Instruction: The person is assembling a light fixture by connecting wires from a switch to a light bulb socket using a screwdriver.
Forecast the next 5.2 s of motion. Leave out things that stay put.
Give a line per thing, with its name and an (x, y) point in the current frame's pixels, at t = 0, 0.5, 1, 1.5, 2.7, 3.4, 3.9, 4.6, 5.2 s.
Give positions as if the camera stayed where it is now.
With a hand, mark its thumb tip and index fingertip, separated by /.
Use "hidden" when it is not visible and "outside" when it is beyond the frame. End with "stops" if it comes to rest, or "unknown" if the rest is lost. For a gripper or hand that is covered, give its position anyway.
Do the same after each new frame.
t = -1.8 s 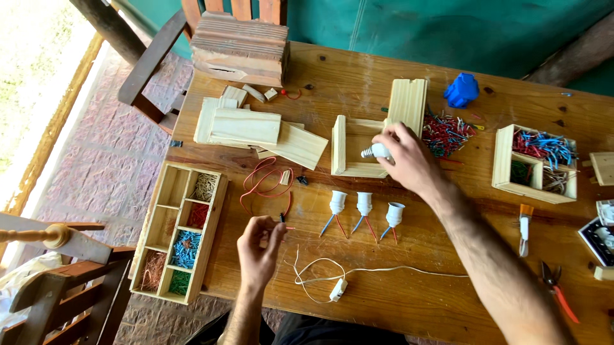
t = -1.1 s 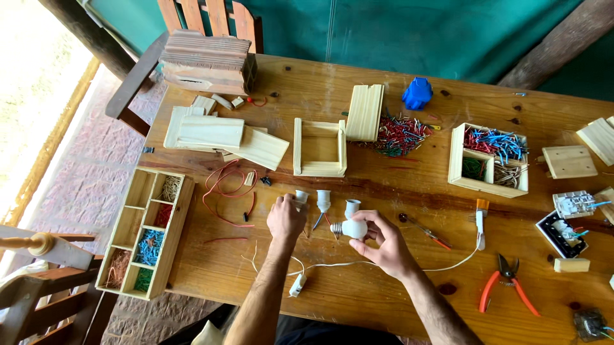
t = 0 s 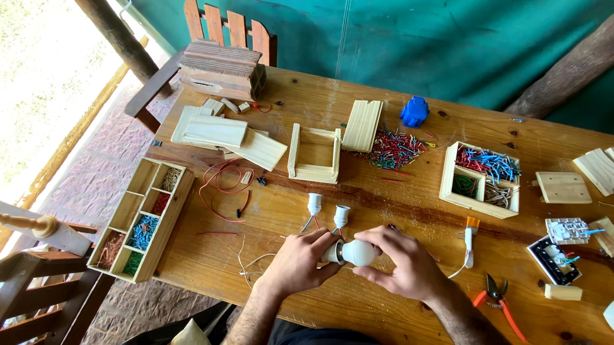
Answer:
white light bulb: (357, 252) (356, 245) (357, 237) (354, 233) (359, 244) stops
white bulb socket with red and blue wires: (332, 252) (333, 245) (335, 241) (333, 238) (340, 243) (342, 244) stops
left hand: (341, 262)/(340, 239) (335, 255)/(333, 237) (336, 251)/(331, 238) (340, 249)/(332, 236) (336, 251)/(338, 238) (338, 245)/(337, 238) (344, 248)/(341, 243) (343, 252)/(340, 248) (340, 254)/(336, 248)
right hand: (355, 271)/(357, 239) (366, 263)/(357, 228) (359, 245)/(362, 231) (360, 253)/(351, 218) (356, 262)/(356, 236) (351, 260)/(356, 237) (350, 264)/(355, 238) stops

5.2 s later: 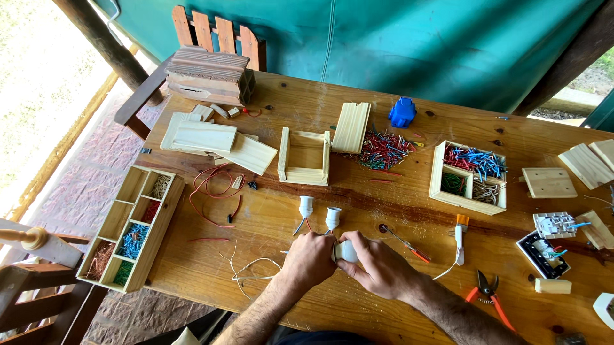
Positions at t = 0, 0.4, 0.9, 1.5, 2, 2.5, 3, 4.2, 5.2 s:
white light bulb: (346, 251) (349, 257) (350, 259) (349, 265) (347, 266) (348, 262) (349, 258) (296, 214) (146, 221)
white bulb socket with red and blue wires: (334, 252) (338, 255) (337, 259) (336, 262) (340, 265) (335, 260) (329, 256) (287, 235) (163, 232)
white cord with inline switch: hidden hidden hidden hidden hidden hidden hidden (268, 288) (243, 296)
left hand: (331, 258)/(328, 252) (333, 259)/(333, 254) (330, 263)/(330, 258) (335, 267)/(328, 258) (332, 268)/(330, 266) (326, 260)/(328, 258) (324, 262)/(322, 253) (288, 243)/(297, 238) (177, 240)/(180, 223)
right hand: (338, 266)/(341, 245) (343, 268)/(347, 247) (340, 273)/(346, 253) (342, 271)/(345, 249) (344, 277)/(356, 259) (345, 274)/(357, 277) (346, 272)/(345, 245) (309, 261)/(311, 252) (229, 255)/(229, 254)

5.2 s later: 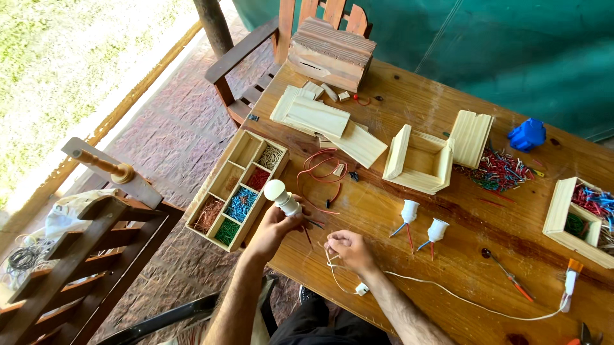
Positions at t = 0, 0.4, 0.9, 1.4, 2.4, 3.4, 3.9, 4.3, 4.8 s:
white light bulb: (275, 191) (279, 199) (299, 196) (307, 207) (308, 215) (308, 206) (306, 202) (309, 196) (314, 195)
white bulb socket with red and blue wires: (289, 205) (295, 209) (315, 210) (324, 220) (326, 228) (325, 222) (323, 219) (324, 213) (327, 213)
white cord with inline switch: (362, 288) (356, 288) (365, 284) (366, 282) (369, 283) (360, 280) (357, 276) (357, 277) (360, 273)
left hand: (303, 217)/(303, 200) (311, 221)/(308, 206) (329, 223)/(322, 210) (339, 234)/(337, 214) (354, 256)/(344, 226) (355, 243)/(335, 212) (354, 240)/(328, 203) (355, 236)/(335, 218) (357, 237)/(337, 219)
right hand: (331, 240)/(328, 239) (333, 243)/(336, 242) (348, 242)/(347, 241) (357, 245)/(360, 241) (360, 248)/(367, 240) (360, 248)/(364, 240) (359, 246)/(359, 239) (365, 242)/(360, 240) (367, 244)/(362, 241)

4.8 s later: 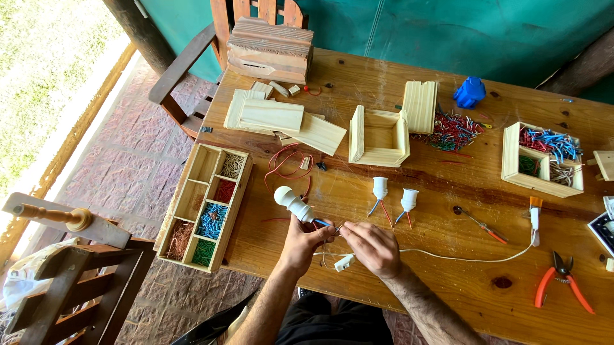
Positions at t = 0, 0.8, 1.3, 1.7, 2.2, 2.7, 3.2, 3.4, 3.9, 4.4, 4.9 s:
white light bulb: (285, 196) (283, 190) (301, 196) (294, 184) (287, 178) (287, 177) (289, 186) (299, 186) (293, 174) (293, 171) (315, 185)
white bulb socket with red and blue wires: (302, 211) (301, 208) (311, 215) (306, 205) (301, 199) (301, 200) (302, 205) (307, 206) (302, 198) (304, 197) (313, 206)
white cord with inline switch: (343, 263) (339, 261) (331, 263) (334, 261) (338, 258) (337, 257) (335, 252) (331, 252) stops
left hand: (336, 228)/(314, 214) (338, 230)/(311, 206) (339, 243)/(330, 212) (334, 236)/(320, 194) (331, 229)/(312, 186) (334, 229)/(312, 196) (332, 228)/(314, 206) (331, 231)/(318, 209) (329, 229)/(313, 201) (332, 231)/(315, 199) (331, 236)/(321, 208)
right hand: (346, 232)/(341, 230) (345, 233)/(341, 232) (339, 244)/(337, 245) (342, 244)/(340, 236) (342, 231)/(344, 228) (339, 230)/(340, 228) (340, 231)/(338, 230) (339, 233)/(336, 234) (349, 228)/(349, 219) (342, 230)/(338, 233) (338, 239)/(336, 239)

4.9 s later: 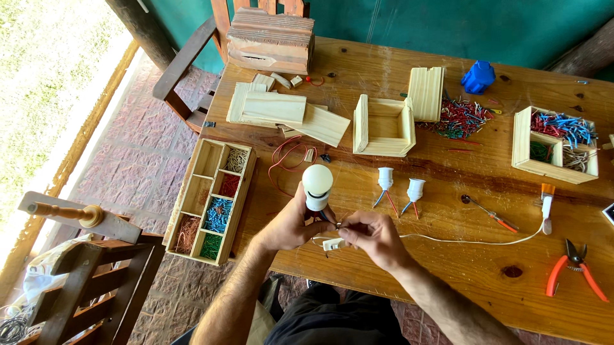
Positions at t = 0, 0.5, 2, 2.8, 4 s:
white light bulb: (318, 179) (310, 175) (314, 177) (285, 159) (275, 160)
white bulb socket with red and blue wires: (317, 200) (313, 199) (315, 200) (299, 183) (295, 184)
white cord with inline switch: (334, 244) (333, 247) (332, 242) (339, 234) (338, 230)
left hand: (335, 230)/(324, 202) (335, 229)/(323, 200) (334, 224)/(321, 198) (329, 206)/(308, 183) (321, 209)/(303, 175)
right hand: (342, 233)/(340, 233) (342, 238)/(341, 229) (342, 227)/(340, 228) (318, 233)/(315, 215) (335, 221)/(330, 225)

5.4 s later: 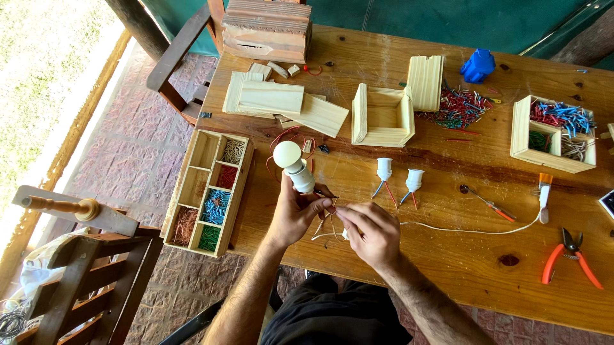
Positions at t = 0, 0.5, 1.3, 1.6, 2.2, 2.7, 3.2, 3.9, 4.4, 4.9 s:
white light bulb: (288, 155) (293, 151) (290, 158) (293, 160) (286, 155) (288, 164) (292, 171) (291, 162) (294, 164) (297, 164)
white bulb socket with red and blue wires: (302, 179) (305, 177) (304, 181) (305, 183) (301, 178) (303, 186) (306, 191) (306, 186) stops
left hand: (328, 200)/(310, 174) (329, 198)/(314, 170) (328, 199)/(308, 174) (330, 199)/(313, 180) (327, 195)/(309, 174) (326, 198)/(307, 182) (329, 203)/(312, 187) (332, 203)/(316, 182) (332, 201)/(315, 187) (332, 203)/(317, 189)

